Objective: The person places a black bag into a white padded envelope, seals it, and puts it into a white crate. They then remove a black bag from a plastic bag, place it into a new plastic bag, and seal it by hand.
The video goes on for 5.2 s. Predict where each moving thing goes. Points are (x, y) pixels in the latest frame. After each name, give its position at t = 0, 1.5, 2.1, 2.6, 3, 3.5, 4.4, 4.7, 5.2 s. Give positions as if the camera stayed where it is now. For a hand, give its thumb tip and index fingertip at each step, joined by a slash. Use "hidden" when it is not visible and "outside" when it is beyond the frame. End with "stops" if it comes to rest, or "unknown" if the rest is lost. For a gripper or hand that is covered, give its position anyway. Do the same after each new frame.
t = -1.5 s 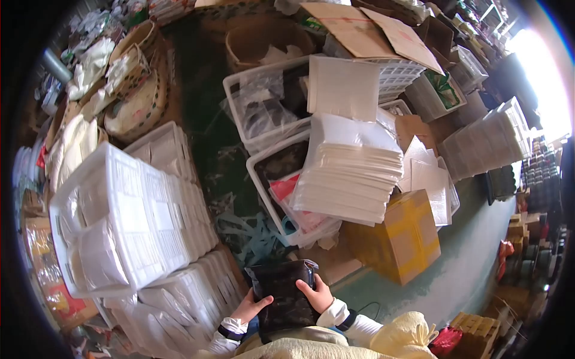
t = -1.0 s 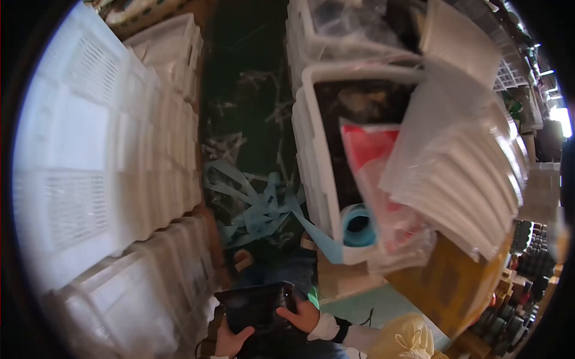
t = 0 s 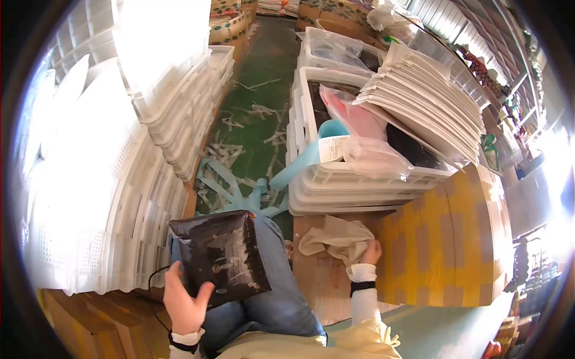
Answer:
black vacuum-packed bag: (221, 258) (221, 258) (227, 246) (243, 248) stops
beige cloth: (337, 239) (236, 235) (266, 247) (316, 229) (342, 238) stops
white label sticker: (331, 150) (331, 150) (331, 150) (331, 150) (331, 150) (324, 161) (240, 232) (236, 253) (238, 253)
left hand: (211, 285)/(179, 265) (226, 297)/(200, 251) (202, 286)/(186, 251) (244, 275)/(227, 225) (300, 172)/(300, 151) (313, 161)/(310, 157) (183, 182)/(183, 175) (193, 226)/(195, 216) (254, 304)/(256, 266)
right hand: (368, 239)/(364, 243) (221, 287)/(199, 267) (253, 290)/(234, 265) (315, 205)/(323, 206) (328, 177)/(334, 163) (322, 165)/(331, 152) (241, 256)/(238, 245) (241, 279)/(227, 244) (327, 223)/(328, 205)

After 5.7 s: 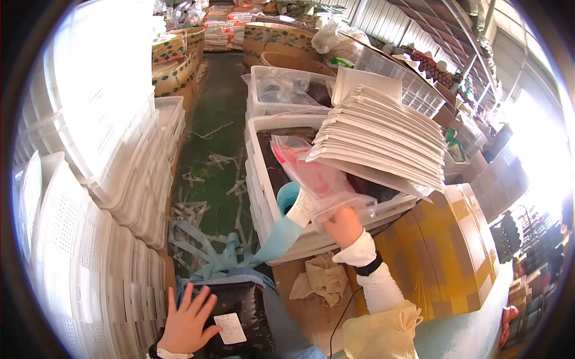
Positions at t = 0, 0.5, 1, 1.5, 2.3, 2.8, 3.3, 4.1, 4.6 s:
clear zip bag: (334, 197) (348, 197) (348, 186) (335, 188) (323, 188) (324, 198) (298, 220) (213, 255) (143, 186)
red-printed pack of plastic bags: (316, 178) (315, 174) (320, 170) (314, 166) (305, 168) (305, 173) (293, 175) (305, 182) (311, 185)
left hand: (219, 329)/(209, 303) (318, 251)/(331, 229) (312, 203)/(322, 188) (310, 211)/(316, 192) (303, 219)/(308, 200) (304, 235)/(307, 218) (288, 258)/(296, 243) (170, 272)/(127, 200) (95, 183)/(108, 187)
right hand: (321, 215)/(323, 211) (334, 203)/(335, 197) (335, 203)/(340, 196) (320, 210)/(318, 200) (316, 206)/(312, 199) (329, 223)/(326, 217) (300, 190)/(303, 179) (246, 179)/(240, 191) (260, 183)/(258, 177)

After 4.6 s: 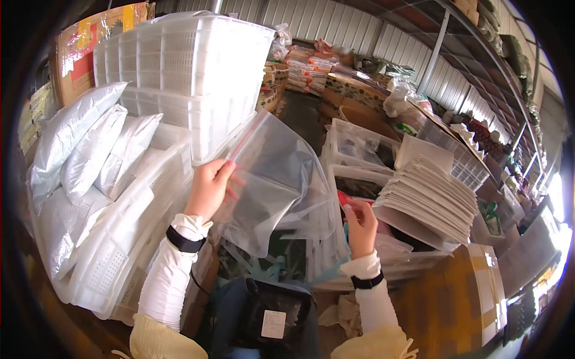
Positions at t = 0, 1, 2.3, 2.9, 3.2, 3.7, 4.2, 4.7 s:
clear zip bag: (274, 184) (299, 243) (282, 262) (282, 265) (284, 268) (282, 271) (281, 273) (282, 268)
left hand: (235, 167)/(240, 174) (287, 257)/(287, 255) (281, 284)/(280, 282) (278, 286)/(276, 285) (276, 287)/(275, 287) (276, 289)/(274, 290) (275, 290)/(273, 291) (261, 281)/(258, 282)
right hand: (347, 209)/(346, 204) (290, 252)/(289, 252) (286, 283)/(285, 286) (285, 286)/(285, 288) (285, 287)/(285, 290) (284, 291)/(284, 294) (284, 292)/(284, 295) (292, 291)/(291, 293)

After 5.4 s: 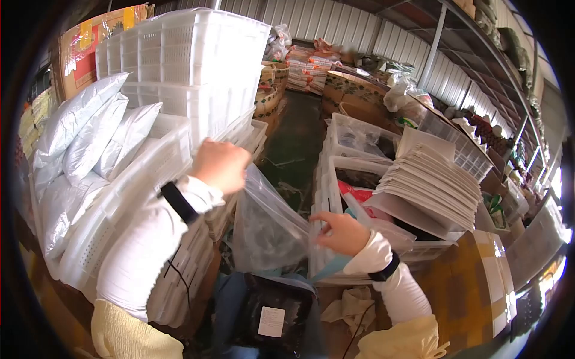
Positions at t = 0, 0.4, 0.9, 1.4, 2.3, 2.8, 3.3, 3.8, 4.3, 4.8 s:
black vacuum-packed bag: (273, 314) (273, 314) (273, 316) (272, 318) (295, 333) (315, 330) (314, 331) (314, 326) (314, 316) (313, 309)
white label sticker: (271, 321) (271, 321) (271, 324) (269, 325) (293, 343) (328, 328) (325, 333) (328, 325) (329, 315) (329, 305)
clear zip bag: (268, 226) (281, 224) (261, 230) (280, 270) (275, 277) (267, 287) (264, 292) (262, 295) stops
left hand: (240, 178)/(238, 174) (240, 167)/(244, 166) (228, 210)/(224, 214) (249, 268)/(243, 265) (254, 285)/(249, 284) (254, 319)/(247, 320) (265, 337)/(259, 336) (248, 322)/(256, 321) (272, 330)/(278, 325) (274, 341)/(279, 341)
right hand: (320, 236)/(315, 219) (327, 201)/(325, 191) (304, 300)/(310, 289) (295, 325)/(307, 314) (322, 325)/(322, 312) (357, 327)/(342, 321) (348, 333)/(333, 326) (350, 329)/(335, 321) (348, 324)/(333, 314) (347, 317)/(334, 307)

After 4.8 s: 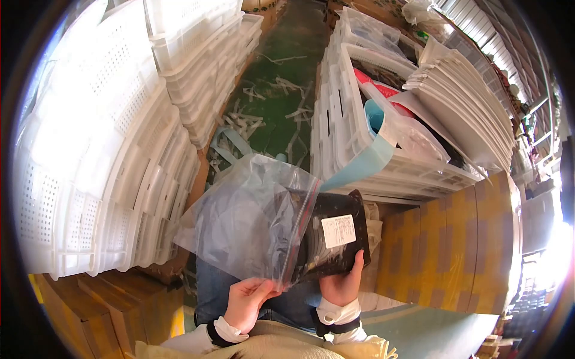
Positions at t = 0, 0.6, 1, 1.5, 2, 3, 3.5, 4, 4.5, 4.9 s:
black vacuum-packed bag: (319, 235) (313, 226) (306, 225) (309, 222) (309, 227) (288, 231) (288, 236) (318, 200) (287, 198) (281, 199)
white label sticker: (339, 231) (327, 224) (315, 223) (322, 225) (320, 228) (297, 232) (303, 239) hidden hidden hidden
clear zip bag: (250, 220) (250, 206) (258, 189) (268, 186) (259, 195) (271, 208) (275, 206) (284, 165) (276, 174) (273, 181)
left hand: (268, 283)/(276, 284) (279, 260)/(264, 235) (269, 232)/(256, 210) (274, 237)/(263, 208) (274, 240)/(271, 224) (267, 243)/(265, 221) (278, 243)/(265, 217) (295, 259)/(278, 192) (269, 250)/(264, 195) (256, 248)/(230, 175)
right hand: (363, 251)/(346, 235) (340, 262)/(333, 245) (294, 307)/(285, 279) (350, 239)/(334, 228) (351, 242)/(328, 228) (345, 272)/(326, 280) (311, 201)/(310, 193) (372, 227)/(367, 174) (332, 232)/(342, 171) (319, 229)/(316, 168)

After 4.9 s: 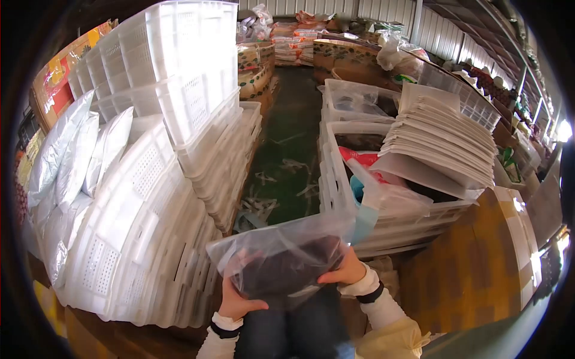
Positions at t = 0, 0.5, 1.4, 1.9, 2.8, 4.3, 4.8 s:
black vacuum-packed bag: (287, 267) (287, 276) (280, 269) (282, 279) (283, 276) (285, 293) (282, 297)
clear zip bag: (280, 256) (280, 264) (285, 259) (282, 262) (279, 253) (286, 291) (281, 295)
left hand: (273, 300)/(251, 254) (277, 308)/(253, 266) (261, 298)/(254, 247) (261, 311)/(249, 262) (260, 301)/(231, 243) (273, 324)/(255, 280) (269, 333)/(236, 257)
right hand: (317, 284)/(311, 242) (315, 289)/(307, 241) (300, 300)/(302, 255) (308, 302)/(309, 247) (321, 290)/(325, 242) (310, 308)/(304, 271) (303, 319)/(303, 276)

